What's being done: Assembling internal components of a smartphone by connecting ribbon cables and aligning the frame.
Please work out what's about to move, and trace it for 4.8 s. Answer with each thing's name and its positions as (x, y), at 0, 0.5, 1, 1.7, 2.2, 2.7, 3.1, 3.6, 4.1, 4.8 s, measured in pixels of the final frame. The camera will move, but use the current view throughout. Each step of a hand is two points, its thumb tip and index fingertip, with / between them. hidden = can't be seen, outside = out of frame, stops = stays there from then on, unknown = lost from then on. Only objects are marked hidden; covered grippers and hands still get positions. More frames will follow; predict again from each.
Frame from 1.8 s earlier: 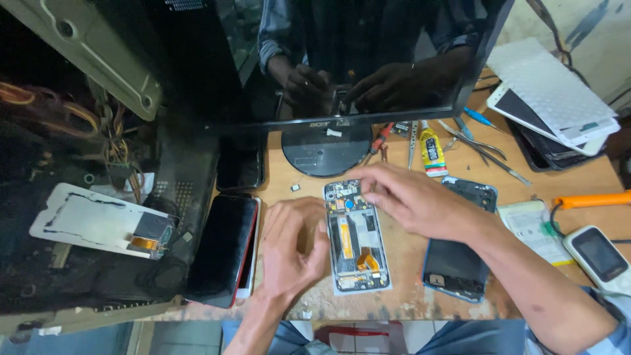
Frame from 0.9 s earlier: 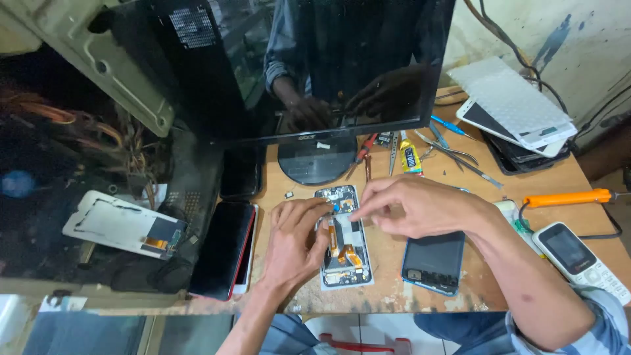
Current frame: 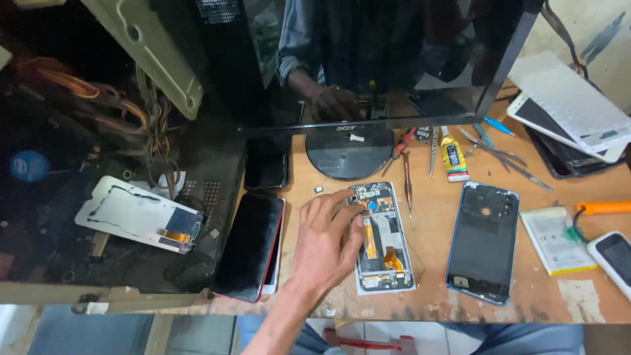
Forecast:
opened smartphone with exposed internals: (381, 238) (380, 239) (381, 239) (380, 233) (377, 226) stops

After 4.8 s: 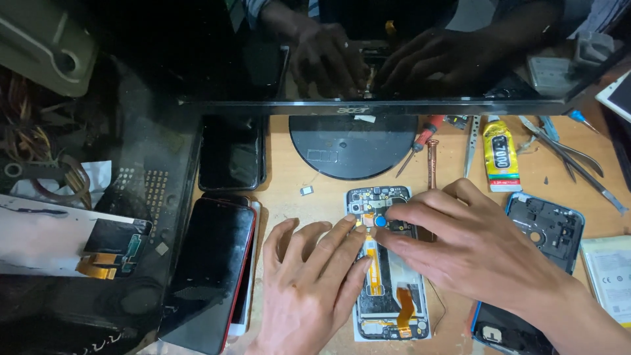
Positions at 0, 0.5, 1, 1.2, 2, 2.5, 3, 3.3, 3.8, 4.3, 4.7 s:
left hand: (371, 259)/(364, 231) (368, 259)/(363, 236) (371, 256)/(358, 233) (371, 244)/(363, 228) (371, 238)/(367, 233) (375, 260)/(367, 231) (373, 269)/(364, 236) stops
right hand: (398, 248)/(381, 237) (397, 244)/(382, 237) (384, 240)/(380, 231) (379, 242)/(378, 232) (397, 249)/(380, 230) (397, 255)/(382, 235) (395, 255)/(381, 234) (391, 250)/(382, 234) (398, 255)/(385, 238) (397, 247)/(382, 238) (396, 254)/(383, 236)

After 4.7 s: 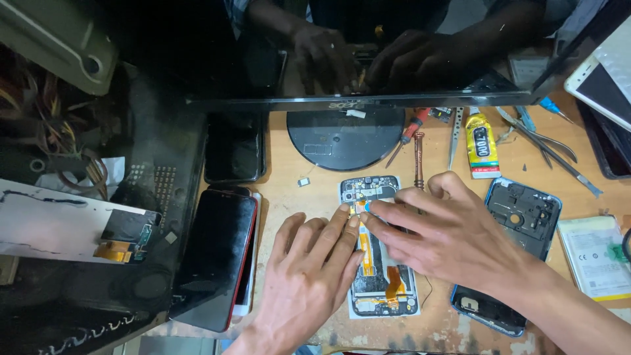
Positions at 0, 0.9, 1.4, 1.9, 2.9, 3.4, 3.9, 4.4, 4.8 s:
left hand: (363, 251)/(355, 223) (360, 254)/(356, 222) (374, 268)/(361, 229) (373, 267)/(361, 232) (371, 259)/(353, 218) stops

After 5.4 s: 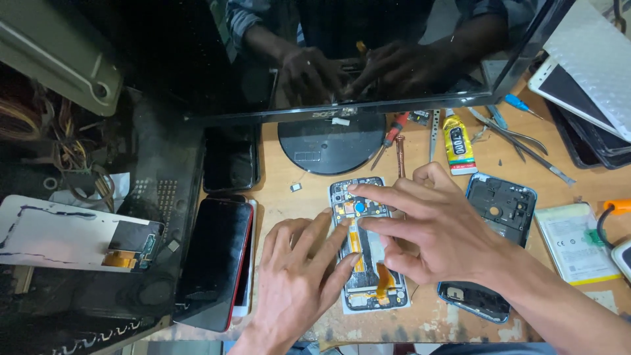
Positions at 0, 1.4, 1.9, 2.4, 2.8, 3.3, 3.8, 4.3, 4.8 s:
long bent orange ribbon cable: (385, 278) (385, 278) (385, 278) (385, 278) (381, 273) (381, 254) stops
left hand: (358, 255)/(347, 221) (354, 254)/(338, 218) (366, 241)/(364, 202) (366, 239)/(365, 200) (353, 235)/(361, 196) (354, 235)/(359, 199) (367, 245)/(360, 206) (378, 259)/(357, 200) (377, 254)/(357, 202)
right hand: (390, 238)/(365, 229) (390, 225)/(351, 217) (414, 212)/(388, 193) (415, 214)/(389, 194) (386, 283)/(373, 260) (380, 229)/(378, 218) (373, 219)/(372, 213) (369, 220)/(371, 214) (382, 233)/(375, 218)

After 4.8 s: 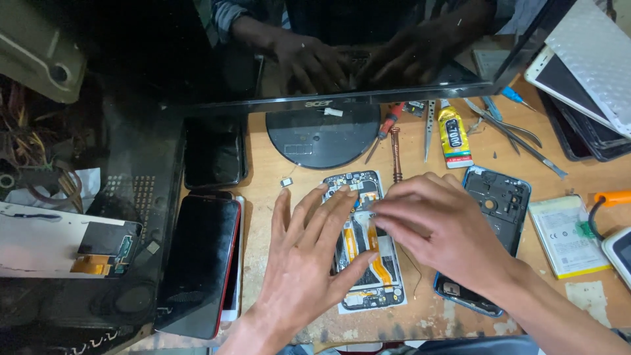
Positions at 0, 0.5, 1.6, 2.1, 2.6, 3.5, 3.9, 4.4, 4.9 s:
left hand: (375, 253)/(353, 198) (371, 247)/(351, 200) (355, 236)/(360, 207) (355, 239)/(358, 205) (357, 242)/(357, 207) (357, 243)/(356, 209) (358, 242)/(359, 208) (357, 243)/(356, 212) (358, 246)/(359, 215)
right hand: (378, 230)/(372, 215) (374, 231)/(375, 222) (371, 231)/(371, 226) (377, 220)/(374, 213) stops

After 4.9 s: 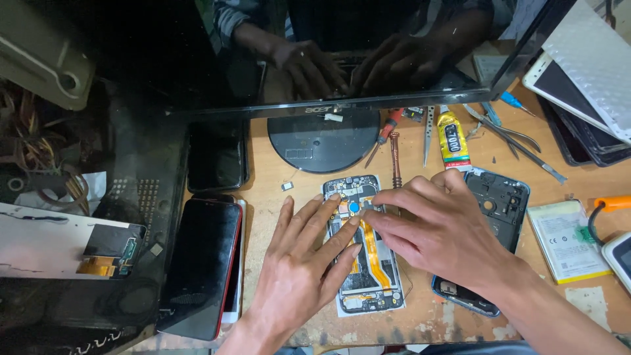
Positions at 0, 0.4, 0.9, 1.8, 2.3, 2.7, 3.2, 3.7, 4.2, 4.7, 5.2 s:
left hand: (357, 249)/(358, 218) (357, 250)/(353, 218) (357, 249)/(353, 218) (358, 251)/(347, 213) (357, 250)/(345, 214) (354, 248)/(348, 212) (352, 247)/(350, 215) (355, 247)/(360, 225) (376, 264)/(369, 226) (368, 257)/(384, 221) (372, 255)/(384, 221)
right hand: (375, 224)/(367, 217) (378, 226)/(369, 219) (381, 224)/(369, 219) (377, 236)/(367, 226) (379, 238)/(366, 226) (385, 239)/(366, 224) (390, 248)/(367, 230) (410, 237)/(383, 218) (404, 220)/(386, 202) (405, 274)/(414, 268) (396, 274)/(410, 270)

